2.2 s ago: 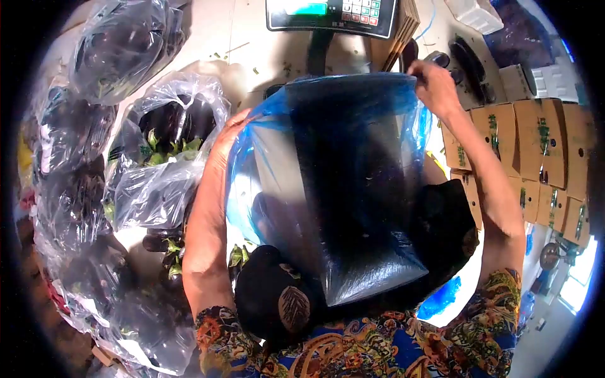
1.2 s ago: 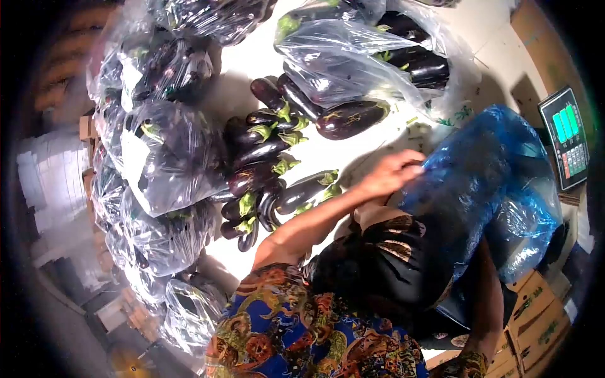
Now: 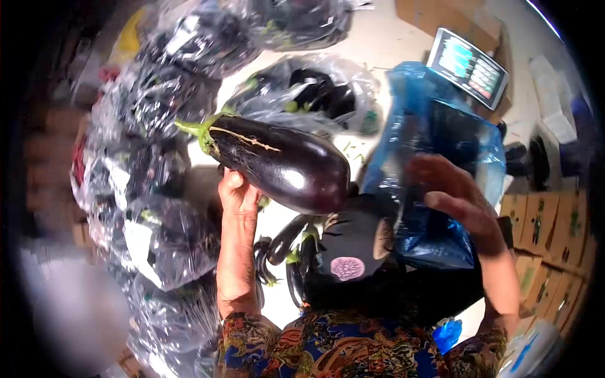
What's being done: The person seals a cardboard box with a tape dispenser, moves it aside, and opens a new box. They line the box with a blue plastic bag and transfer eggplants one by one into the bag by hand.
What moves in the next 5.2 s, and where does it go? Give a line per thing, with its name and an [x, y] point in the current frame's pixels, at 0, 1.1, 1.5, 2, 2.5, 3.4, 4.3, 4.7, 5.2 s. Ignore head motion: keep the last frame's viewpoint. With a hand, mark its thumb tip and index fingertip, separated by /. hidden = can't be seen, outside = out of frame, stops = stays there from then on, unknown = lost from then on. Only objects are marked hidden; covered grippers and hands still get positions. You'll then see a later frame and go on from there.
blue plastic bag: [435, 165] [445, 175] [451, 169] [445, 168] [451, 164] [422, 168] stops
plump scarred eggplant: [276, 163] [471, 192] [446, 175] [425, 169] [475, 174] hidden hidden hidden hidden
long purple eggplant: hidden hidden hidden hidden hidden hidden hidden [235, 273] [242, 262]
left hand: [236, 177]/[243, 139] [474, 177]/[450, 181] [454, 178]/[430, 163] [418, 197]/[411, 177] [460, 180]/[459, 162] [415, 173]/[418, 169] [319, 146]/[328, 133] [241, 283]/[228, 269] [238, 258]/[230, 251]
right hand: [428, 202]/[416, 159] [484, 165]/[495, 145] [479, 128]/[486, 112] [479, 124]/[480, 125] [493, 129]/[500, 118] [423, 181]/[435, 157] [441, 177]/[439, 169] [452, 176]/[446, 166] [420, 133]/[415, 119]

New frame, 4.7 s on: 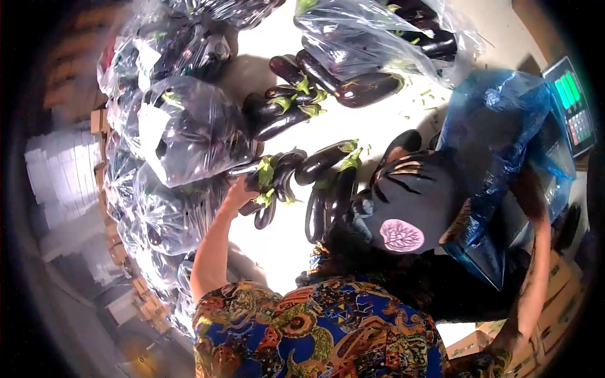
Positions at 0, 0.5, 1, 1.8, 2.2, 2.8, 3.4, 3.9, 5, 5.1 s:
long purple eggplant: [251, 180] [263, 172] [336, 91] [544, 293] [537, 257] [508, 201] hidden hidden hidden hidden
long dark eggplant: [317, 213] [317, 213] [317, 213] [317, 213] [317, 213] [317, 213] [317, 213] [318, 210] [567, 287] [553, 287]
left hand: [258, 195]/[247, 175] [264, 167]/[257, 156] [230, 11]/outside [487, 153]/[509, 158] [474, 113]/[485, 119] [478, 124]/[484, 122] [321, 147]/[319, 137] [326, 215]/[313, 198] unknown
right hand: [517, 188]/[516, 173] [547, 143]/[541, 122] [544, 209]/[533, 166] [573, 266]/[562, 248] [560, 227]/[542, 218] [506, 182]/[526, 179] [513, 192]/[524, 178] [511, 205]/[513, 194] [570, 271]/[572, 228] [569, 278]/[563, 237]

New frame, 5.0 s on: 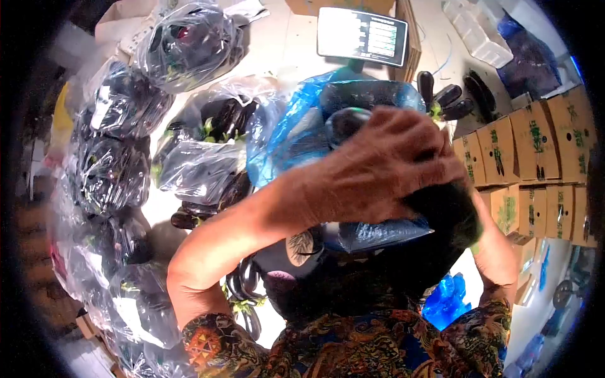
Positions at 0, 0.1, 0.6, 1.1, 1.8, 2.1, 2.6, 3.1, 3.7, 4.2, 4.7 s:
blue plastic bag: [317, 128] [317, 128] [351, 162] [339, 165] [347, 158] stops
long dark eggplant: [421, 184] [425, 195] [366, 171] hidden hidden hidden hidden hidden hidden hidden hidden
purple eggplant with a thin scar: hidden hidden hidden hidden [254, 257] [213, 238] [223, 148] [220, 230] [224, 252] [232, 247] [232, 247]
smooth dark eggplant: [275, 271] [275, 271] [275, 271] [275, 271] [275, 271] [275, 271] [275, 271] [275, 271] [275, 271] [279, 271] [193, 244]
left hand: [426, 210]/[465, 171] [409, 203]/[438, 143] [300, 148]/[287, 141] [292, 153]/[287, 144] [259, 259]/[244, 246] [219, 231]/[195, 221] [173, 112]/[214, 95] [231, 239]/[217, 218] [229, 240]/[226, 224] [284, 271]/[274, 266] [160, 246]/[203, 223]
right hand: [423, 164]/[397, 135] [442, 162]/[408, 146] [336, 165]/[358, 130] [348, 174]/[352, 147] [368, 185]/[365, 171] [401, 156]/[399, 140] [397, 173]/[391, 156] [392, 175]/[386, 165] [385, 162]/[387, 155] [382, 161]/[383, 154] [396, 167]/[392, 157]

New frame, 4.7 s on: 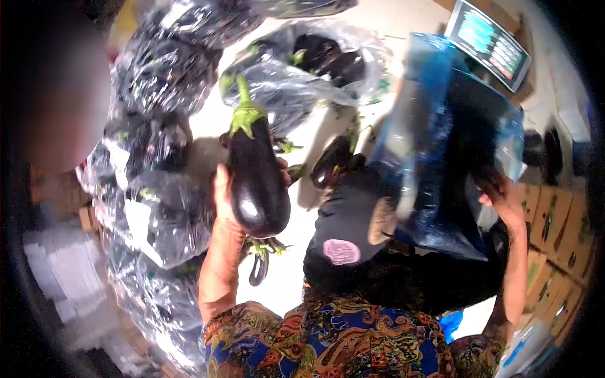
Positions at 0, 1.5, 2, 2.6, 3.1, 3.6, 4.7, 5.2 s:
smooth dark eggplant: [256, 172] [459, 184] [458, 182] [259, 170] [308, 232] [307, 238] hidden hidden
slender dark eggplant: [258, 269] [258, 269] [258, 269] [258, 269] [258, 269] [259, 270] [366, 144] [454, 173]
left hand: [212, 162]/[274, 153] [474, 204]/[463, 178] [478, 211]/[464, 179] [253, 206]/[242, 155] [302, 251]/[291, 235] [271, 262]/[257, 258] [351, 71]/[397, 131] [484, 134]/[471, 147]
right hand: [483, 182]/[481, 171] [508, 189]/[512, 187] [509, 191]/[514, 180] [484, 191]/[481, 177] [472, 186]/[471, 172] [472, 202]/[469, 184] [505, 193]/[506, 176] [506, 215]/[512, 191]

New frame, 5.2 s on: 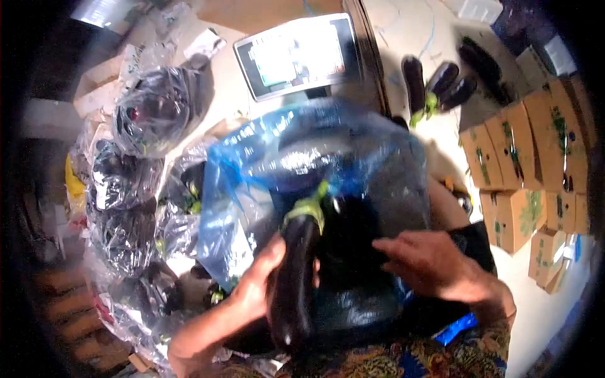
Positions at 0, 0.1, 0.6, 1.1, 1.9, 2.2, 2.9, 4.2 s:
blue plastic bag: [317, 198] [317, 198] [317, 198] [317, 198] [336, 217] [336, 218] [301, 262] [327, 242]
purple eggplant with a thin scar: hidden hidden hidden hidden hidden hidden [171, 296] [308, 203]
slender dark eggplant: [294, 274] [306, 264] [341, 242] [345, 224] stops
left hand: [279, 241]/[303, 233] [289, 236]/[308, 229] [347, 226]/[333, 209] [302, 270]/[307, 231] [258, 299]/[250, 292] [251, 284]/[238, 274] [151, 344]/[126, 312] [251, 238]/[250, 236]
right hand: [392, 269]/[380, 245] [391, 264]/[384, 242] [400, 250]/[402, 236] [394, 247]/[392, 225] [372, 256]/[367, 232] [372, 247]/[361, 229] [348, 263]/[341, 248] [306, 241]/[323, 194]

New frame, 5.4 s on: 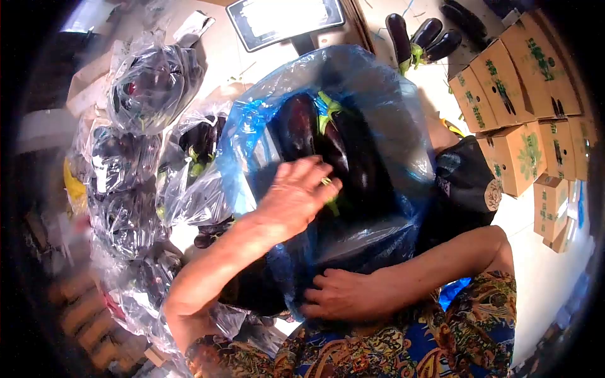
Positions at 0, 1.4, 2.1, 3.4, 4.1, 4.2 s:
blue plastic bag: [326, 180] [333, 181] [334, 180] [336, 168] [335, 174] [329, 176]
purple eggplant with a thin scar: [302, 137] [314, 172] [314, 167] [290, 150] [202, 276] [232, 281]
left hand: [314, 205]/[337, 182] [324, 147]/[301, 113] [324, 135]/[288, 112] [303, 183]/[314, 157] [220, 281]/[204, 269] [245, 282]/[228, 271]
right hand: [331, 310]/[313, 304] [349, 311]/[341, 303] [343, 306]/[332, 297] [368, 330]/[324, 313] [335, 223]/[316, 211] [320, 228]/[300, 220]

